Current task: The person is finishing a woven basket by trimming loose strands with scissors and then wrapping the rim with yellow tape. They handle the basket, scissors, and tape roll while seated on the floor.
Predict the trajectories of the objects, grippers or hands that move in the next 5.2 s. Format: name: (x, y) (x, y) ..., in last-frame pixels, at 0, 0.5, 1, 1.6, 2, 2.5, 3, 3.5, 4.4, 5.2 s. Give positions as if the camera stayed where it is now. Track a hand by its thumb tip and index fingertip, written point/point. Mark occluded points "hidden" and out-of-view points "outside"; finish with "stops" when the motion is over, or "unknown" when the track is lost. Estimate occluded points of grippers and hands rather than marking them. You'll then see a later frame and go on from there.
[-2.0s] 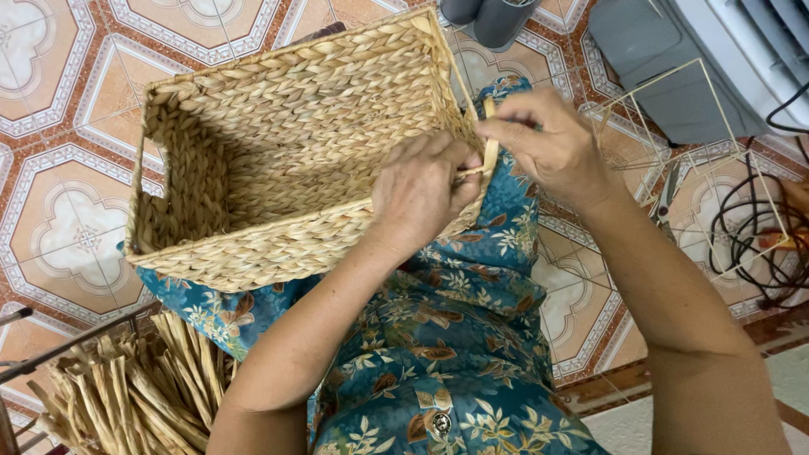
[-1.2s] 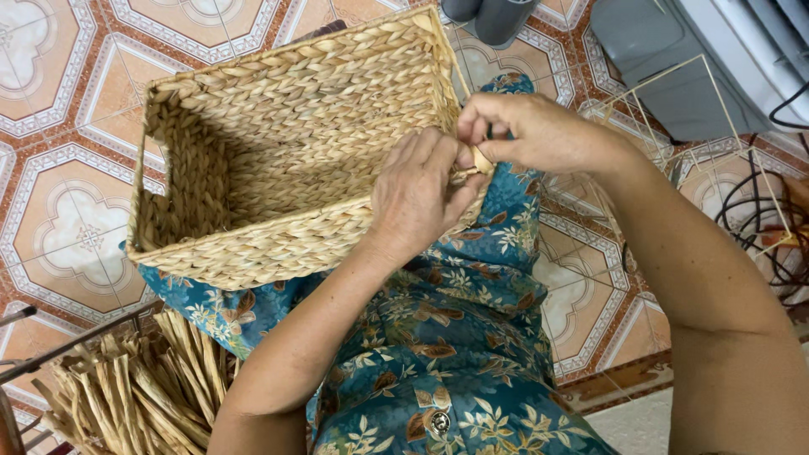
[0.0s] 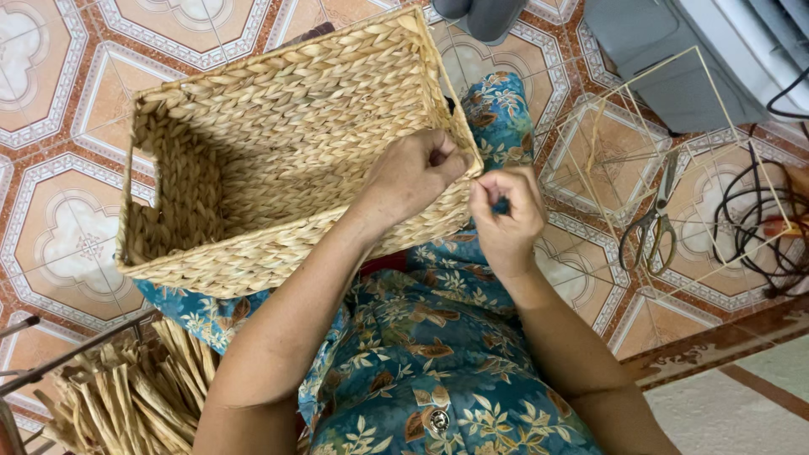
left hand: (463, 162)/(450, 169) (464, 163)/(459, 168) (461, 187)/(457, 172) (457, 191)/(460, 164) (460, 166)/(467, 162) (463, 164)/(462, 157) (461, 166)/(454, 159) (458, 162)/(455, 154) (464, 168)/(456, 163) (466, 140)/(463, 143)
right hand: (476, 176)/(483, 182) (479, 180)/(486, 182) (484, 203)/(496, 169) (505, 185)/(495, 180) (495, 153)/(504, 132) (483, 152)/(482, 147) (487, 167)/(477, 157) (487, 180)/(476, 156) (481, 186)/(477, 162) (491, 156)/(485, 132)

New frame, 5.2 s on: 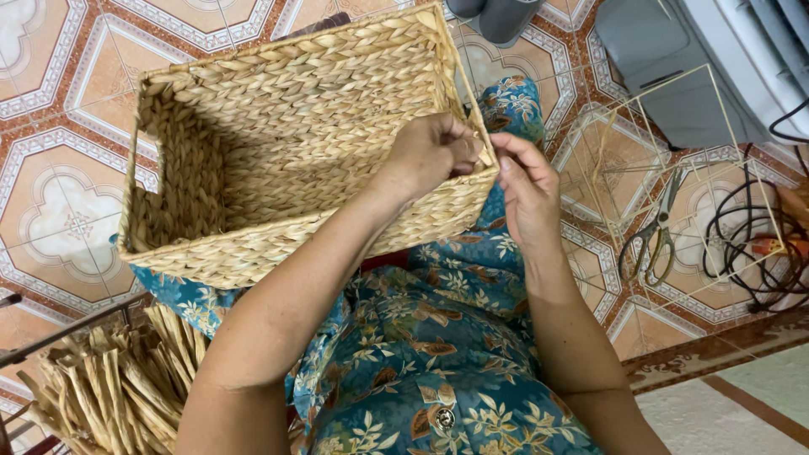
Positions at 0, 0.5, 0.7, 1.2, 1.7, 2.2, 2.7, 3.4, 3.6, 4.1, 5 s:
woven rectangular basket: (305, 149) (307, 149) (306, 151) (305, 152) (302, 153) (301, 155) (300, 161) (308, 156) (315, 152) (286, 166) (324, 186)
left hand: (478, 143)/(474, 146) (471, 141)/(474, 143) (475, 141)/(476, 144) (475, 138)/(478, 137) (471, 140)/(472, 138) (450, 221)/(430, 177) (445, 189)/(434, 183) (390, 209)/(370, 186) (471, 185)/(451, 168) (399, 223)/(380, 223) (313, 320)/(267, 311)
right hand: (502, 161)/(497, 137) (499, 148)/(490, 138) (497, 147)/(491, 139) (494, 144)/(486, 134) (494, 143)/(495, 140) (492, 191)/(499, 143) (467, 178)/(470, 163) (484, 162)/(483, 128) (498, 143)/(488, 126) (472, 135)/(431, 147) (429, 261)/(420, 227)

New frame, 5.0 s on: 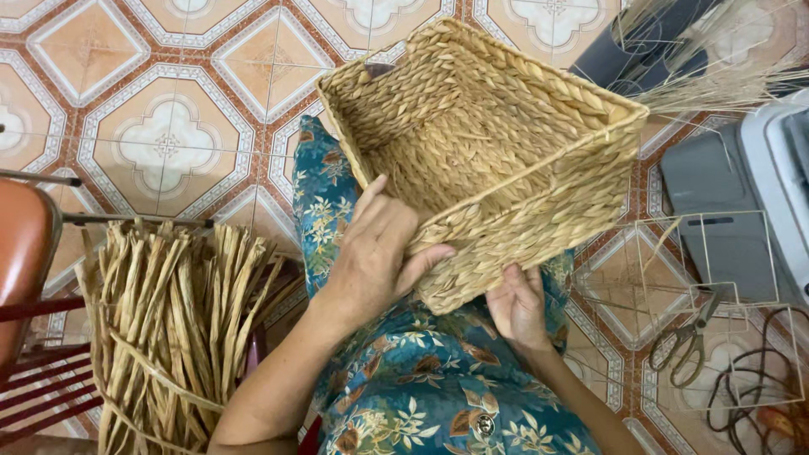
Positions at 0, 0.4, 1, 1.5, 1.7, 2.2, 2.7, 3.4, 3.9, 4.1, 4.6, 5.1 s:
woven rectangular basket: (474, 162) (472, 154) (469, 154) (469, 153) (469, 152) (451, 154) (459, 154) (453, 156) (448, 153) (445, 154) (441, 158) (441, 159)
gray metal scissors: (695, 332) (695, 332) (695, 332) (695, 332) (695, 332) (695, 332) (691, 315) (691, 341) (643, 325) (540, 281) (485, 247) (479, 246)
left hand: (450, 250)/(420, 227) (450, 250)/(421, 226) (461, 253)/(439, 217) (434, 270)/(424, 215) (423, 258)/(404, 232) (368, 240)/(369, 239) (373, 231)/(380, 236) (391, 232)/(392, 238) (388, 226)/(392, 234) (389, 226)/(393, 234) (373, 232)/(395, 233) (367, 236)/(394, 233)
right hand: (512, 266)/(510, 237) (505, 271)/(508, 239) (502, 270)/(503, 241) (503, 269)/(506, 239) (502, 272)/(507, 241) (590, 273)/(590, 257) (673, 345)/(708, 338) (685, 354)/(713, 344) (609, 320)/(662, 281) (515, 305)/(552, 256) (487, 273)/(483, 227) (476, 258)/(478, 222)

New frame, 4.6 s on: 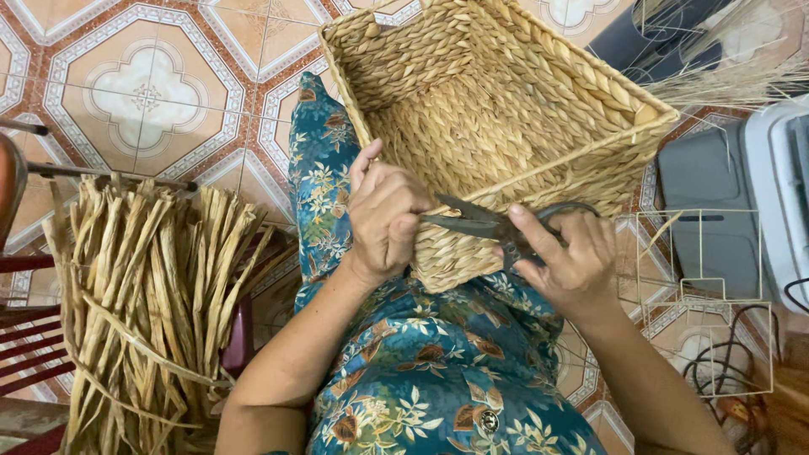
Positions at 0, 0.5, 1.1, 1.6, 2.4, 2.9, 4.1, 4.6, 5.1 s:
woven rectangular basket: (489, 133) (488, 134) (492, 135) (487, 135) (486, 137) (283, 35) (186, 43) (270, 88) (431, 123)
gray metal scissors: (512, 231) (507, 229) (660, 197) (656, 210) (649, 223) (635, 230) (594, 185) (558, 177) (593, 191)
left hand: (412, 210)/(425, 211) (407, 213)/(424, 212) (419, 225)/(423, 224) (370, 163)/(371, 169) (508, 221)/(486, 215) (84, 65)/(138, 40) (124, 192)/(171, 217) (132, 217)/(176, 238) (344, 185)/(332, 201)
right hand: (507, 257)/(515, 211) (498, 242)/(509, 205) (607, 212)/(644, 189) (617, 221)/(636, 199) (610, 234)/(621, 210) (602, 239)/(611, 216) (558, 200)/(564, 173) (533, 193)/(534, 166) (564, 211)/(556, 195)

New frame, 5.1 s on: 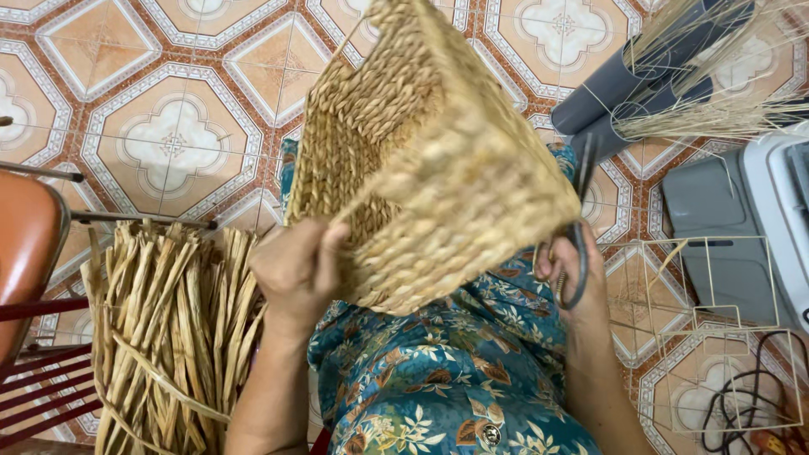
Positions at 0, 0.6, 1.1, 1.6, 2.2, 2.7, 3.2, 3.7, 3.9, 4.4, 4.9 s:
woven rectangular basket: (423, 164) (494, 164) (504, 184) (504, 189) (484, 169) (518, 175) (524, 170) (528, 173) stops
gray metal scissors: (578, 221) (659, 251) (661, 260) (687, 252) (713, 233) (733, 218) (445, 202) (398, 186) (398, 183) (401, 178) (400, 186)
left hand: (343, 224)/(335, 238) (510, 299)/(516, 286) (377, 105)/(371, 77) (379, 71)/(381, 73) (311, 155)/(318, 141) (331, 175)/(336, 195) (341, 153)/(348, 135) (347, 164)/(350, 143) (349, 163)/(358, 155) (351, 162)/(361, 159) (351, 163)/(361, 177)
right hand: (556, 239)/(549, 224) (638, 251)/(633, 243) (638, 254)/(633, 256) (685, 260)/(668, 249) (719, 169)/(729, 169) (737, 176)/(774, 169) (446, 204)/(424, 206) (388, 171)/(381, 187) (390, 169)/(385, 185) (391, 171)/(385, 181) (387, 177)/(387, 194)

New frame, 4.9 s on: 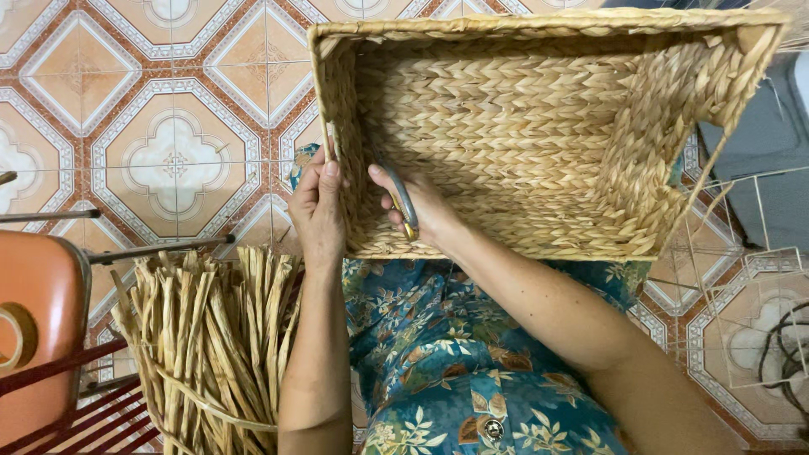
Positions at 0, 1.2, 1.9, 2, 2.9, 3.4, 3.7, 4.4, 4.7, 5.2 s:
woven rectangular basket: (528, 136) (530, 139) (531, 139) (531, 138) (529, 137) (528, 136) (526, 135) (484, 120) (468, 120) (460, 116)
gray metal scissors: (389, 177) (389, 170) (388, 166) (388, 164) (384, 163) (383, 155) (385, 158) (619, 202) (709, 212) (698, 203)
left hand: (330, 164)/(345, 176) (336, 165)/(350, 171) (336, 165)/(350, 182) (336, 166)/(350, 182) (337, 166)/(349, 183) (337, 166)/(350, 184) (337, 166)/(350, 185) (315, 143)/(331, 151) (304, 139)/(318, 140) (295, 139)/(307, 131)
right hand: (372, 170)/(378, 187) (374, 165)/(373, 179) (375, 162)/(378, 176) (375, 160)/(375, 172) (367, 169)/(376, 175) (365, 157)/(375, 159) (369, 163)/(374, 165) (625, 233)/(586, 200) (718, 238)/(680, 202) (679, 218)/(675, 188)

